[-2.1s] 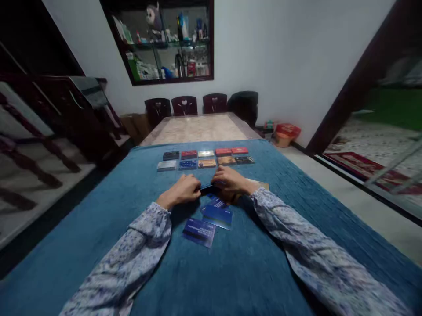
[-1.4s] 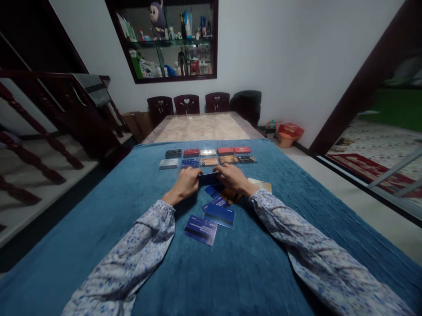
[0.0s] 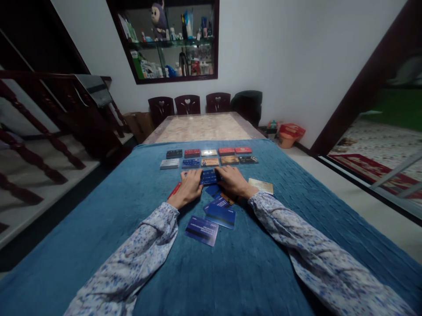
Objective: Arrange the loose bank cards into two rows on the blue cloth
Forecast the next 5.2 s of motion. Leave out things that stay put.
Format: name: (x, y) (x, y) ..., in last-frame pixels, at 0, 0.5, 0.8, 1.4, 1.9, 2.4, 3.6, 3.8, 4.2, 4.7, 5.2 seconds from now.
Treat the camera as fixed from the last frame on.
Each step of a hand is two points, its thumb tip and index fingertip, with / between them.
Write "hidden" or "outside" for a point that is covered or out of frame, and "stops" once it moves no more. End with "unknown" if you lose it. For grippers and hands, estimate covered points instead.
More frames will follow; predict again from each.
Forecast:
dark blue bank card: (209, 176) (209, 178) (209, 179) (200, 176) (191, 168) (191, 163) stops
left hand: (200, 185)/(204, 172) (201, 186)/(204, 175) (199, 187)/(203, 178) (190, 183)/(194, 176) (182, 174)/(187, 167) (183, 169)/(186, 165) (183, 170)/(188, 166) (183, 169)/(189, 162) (180, 175)/(186, 168) (181, 198)/(187, 187) (176, 203)/(180, 187)
right hand: (220, 182)/(214, 169) (221, 183)/(214, 171) (219, 185)/(214, 173) (209, 182)/(206, 173) (200, 173)/(198, 166) (199, 168)/(198, 163) (201, 167)/(199, 163) (201, 167)/(199, 162) (203, 169)/(198, 161) (196, 184)/(192, 178) (186, 199)/(186, 190)

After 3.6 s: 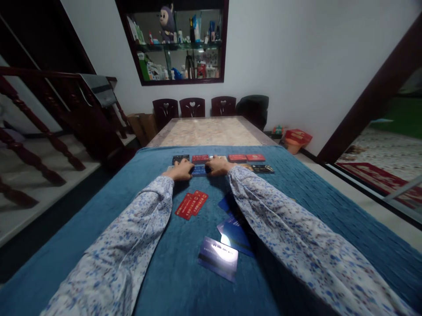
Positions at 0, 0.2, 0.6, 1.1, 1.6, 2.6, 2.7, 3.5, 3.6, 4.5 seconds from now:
red bank card: (190, 205) (190, 205) (190, 205) (190, 205) (186, 212) (178, 213) (177, 213) (174, 217) (174, 217) (180, 214)
left hand: (190, 177)/(195, 172) (190, 176)/(196, 168) (187, 183)/(194, 175) (189, 211)/(195, 198) (184, 216)/(188, 196) (169, 212)/(183, 195) (170, 211)/(182, 196) (168, 217)/(173, 204) (167, 216)/(173, 205) (171, 214)/(175, 203)
right hand: (209, 175)/(207, 170) (210, 175)/(207, 169) (213, 177)/(207, 168) (205, 195)/(201, 186) (194, 211)/(194, 200) (183, 218)/(191, 204) (183, 218)/(191, 204) (184, 219)/(189, 205) (185, 219)/(190, 205) (190, 214)/(194, 202)

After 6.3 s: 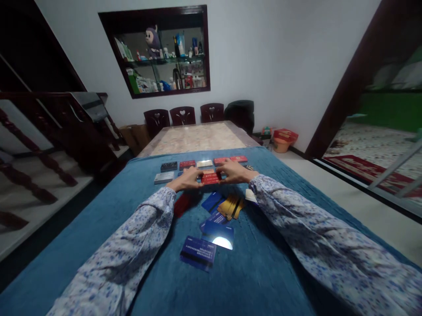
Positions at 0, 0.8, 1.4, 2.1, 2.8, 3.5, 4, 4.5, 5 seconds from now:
red bank card: (210, 177) (220, 162) stops
left hand: (202, 184)/(202, 182) (213, 170)/(213, 167) (216, 165)/(215, 163) stops
right hand: (219, 184)/(220, 178) (228, 169)/(227, 165) (230, 164)/(228, 161) stops

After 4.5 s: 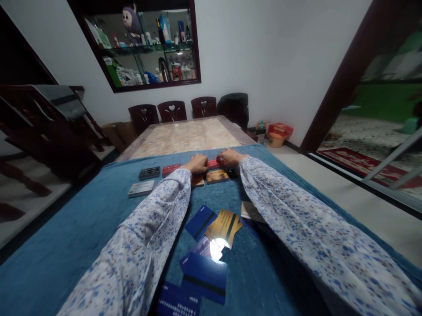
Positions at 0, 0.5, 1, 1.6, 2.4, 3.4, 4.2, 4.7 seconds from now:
gold bank card: (225, 226) (225, 226) (225, 226) (225, 226) (224, 224) (228, 223) (213, 209) (212, 208)
left hand: (207, 169)/(206, 166) (206, 169)/(207, 169) (206, 180)/(209, 180) (212, 210)/(214, 210) (233, 244)/(221, 229) (214, 228)/(214, 231) (199, 213)/(207, 203) (199, 214)/(204, 206)
right hand: (222, 165)/(217, 162) (220, 164)/(217, 162) (223, 173)/(223, 176) (228, 203)/(223, 203) (236, 223)/(226, 217) (236, 213)/(224, 213) (227, 206)/(220, 195) (228, 208)/(219, 198)

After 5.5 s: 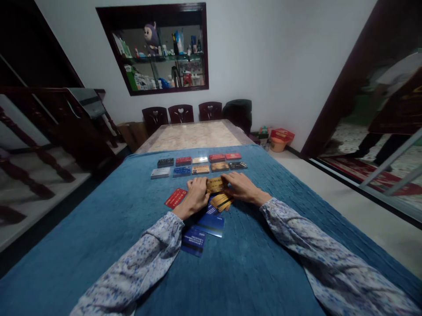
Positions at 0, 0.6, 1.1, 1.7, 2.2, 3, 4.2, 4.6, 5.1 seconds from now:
gold bank card: (216, 184) (218, 183) (220, 173) (219, 164) stops
left hand: (207, 193)/(209, 183) (210, 190)/(212, 181) (212, 179)/(214, 174) (214, 170)/(213, 166) (211, 171)/(213, 168) (211, 172)/(213, 169) (209, 174)/(211, 170) (206, 180)/(209, 174) (202, 195)/(207, 192)
right hand: (226, 189)/(221, 179) (229, 189)/(224, 177) (231, 179)/(226, 173) (227, 168)/(224, 164) (225, 170)/(222, 165) (228, 169)/(225, 168) (228, 170)/(223, 166) (225, 172)/(222, 174) (216, 182)/(214, 184)

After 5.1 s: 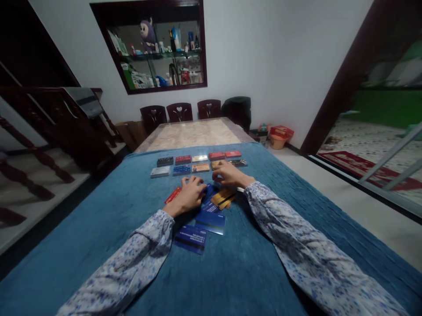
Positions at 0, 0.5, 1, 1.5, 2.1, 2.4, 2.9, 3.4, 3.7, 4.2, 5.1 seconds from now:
dark blue bank card: (208, 192) (208, 192) (201, 191) (201, 191) (200, 186) (199, 183) (198, 184) (198, 183) (197, 182) (192, 182) (180, 170)
left hand: (202, 194)/(208, 190) (196, 197)/(204, 193) (203, 198)/(198, 197) (200, 197)/(196, 200) (191, 186)/(195, 189) (188, 186)/(197, 182) (189, 191)/(195, 181) (190, 192)/(193, 179) (190, 191)/(193, 179) (186, 190)/(189, 181) (175, 177)/(177, 172)
right hand: (216, 180)/(214, 182) (213, 190)/(205, 187) (212, 192)/(205, 188) (211, 189)/(204, 187) (206, 179)/(205, 179) (208, 180)/(205, 177) (210, 186)/(205, 177) (210, 186)/(204, 176) (209, 187)/(204, 175) (204, 188)/(201, 177) (190, 175)/(189, 168)

